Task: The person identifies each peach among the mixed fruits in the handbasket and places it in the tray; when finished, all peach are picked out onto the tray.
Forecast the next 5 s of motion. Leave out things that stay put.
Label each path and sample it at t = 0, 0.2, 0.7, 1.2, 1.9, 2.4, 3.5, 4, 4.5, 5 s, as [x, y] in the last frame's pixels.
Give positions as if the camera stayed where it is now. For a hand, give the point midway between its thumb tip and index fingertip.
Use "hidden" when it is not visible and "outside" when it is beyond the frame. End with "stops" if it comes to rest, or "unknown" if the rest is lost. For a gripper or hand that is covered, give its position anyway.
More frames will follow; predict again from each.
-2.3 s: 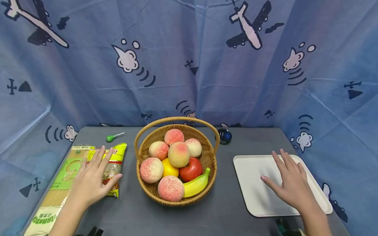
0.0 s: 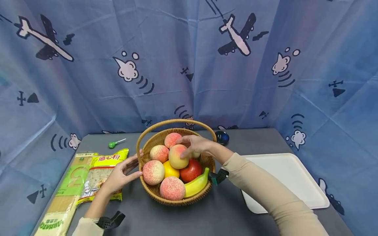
smooth yellow-orange peach: [178, 156] [179, 156] [179, 156] [172, 157] [208, 155] [248, 150] [244, 158] [242, 152] stops
right hand: [184, 150] [186, 151] [185, 153] [180, 152] [216, 153] [256, 151] [255, 160] [261, 152] [239, 151] [199, 154]

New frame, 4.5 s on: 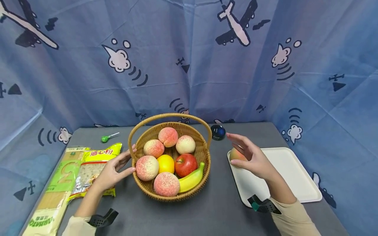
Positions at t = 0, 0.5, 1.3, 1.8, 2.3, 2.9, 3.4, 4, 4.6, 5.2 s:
speckled pink peach: [167, 184] [167, 184] [167, 184] [166, 184] [165, 183] [168, 162] [189, 155] [238, 153] [264, 150] [263, 155]
right hand: [236, 148] [195, 152] [171, 170] [172, 179] [171, 180] [175, 159] [199, 152] [249, 152] [273, 150] [273, 153]

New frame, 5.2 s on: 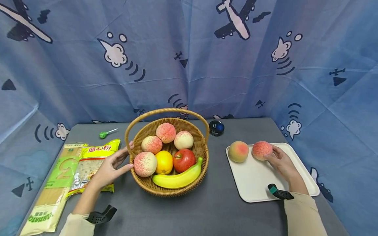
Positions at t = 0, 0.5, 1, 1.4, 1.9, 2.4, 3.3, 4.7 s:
large speckled cream-pink peach: [145, 164] [145, 164] [145, 164] [145, 164] [145, 164] [145, 164] [145, 164] [159, 152]
right hand: [272, 149] [272, 150] [279, 145] [267, 143] [229, 149] [176, 146] [149, 159] [165, 151]

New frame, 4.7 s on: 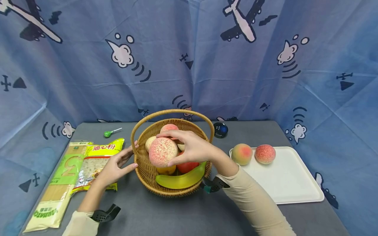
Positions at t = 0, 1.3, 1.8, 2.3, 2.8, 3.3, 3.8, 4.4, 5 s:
large speckled cream-pink peach: [163, 152] [268, 153] [294, 151] [292, 154] stops
right hand: [169, 151] [275, 150] [302, 148] [301, 152] [298, 156] [305, 155] [300, 146] [256, 142] [192, 133]

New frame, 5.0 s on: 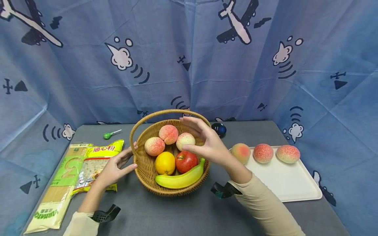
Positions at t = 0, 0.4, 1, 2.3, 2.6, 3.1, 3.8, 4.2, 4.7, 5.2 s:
pink peach with a crease: [168, 134] [168, 134] [168, 134] [168, 133] [167, 131] [168, 131] [179, 139] [200, 152] [237, 162] [248, 175]
right hand: [189, 132] [170, 126] [175, 125] [175, 132] [173, 129] [172, 129] [183, 139] [206, 152] [243, 161] [253, 172]

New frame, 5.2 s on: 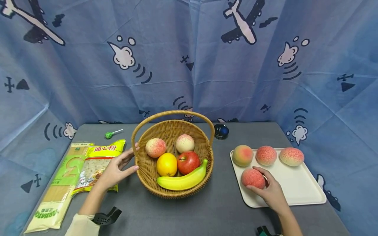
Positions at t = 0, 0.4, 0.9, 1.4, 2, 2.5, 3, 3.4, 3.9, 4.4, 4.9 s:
right hand: [256, 175] [254, 175] [252, 177] [256, 170] [233, 158] [193, 141] [168, 131] [162, 135] [163, 142] [164, 144] [163, 145]

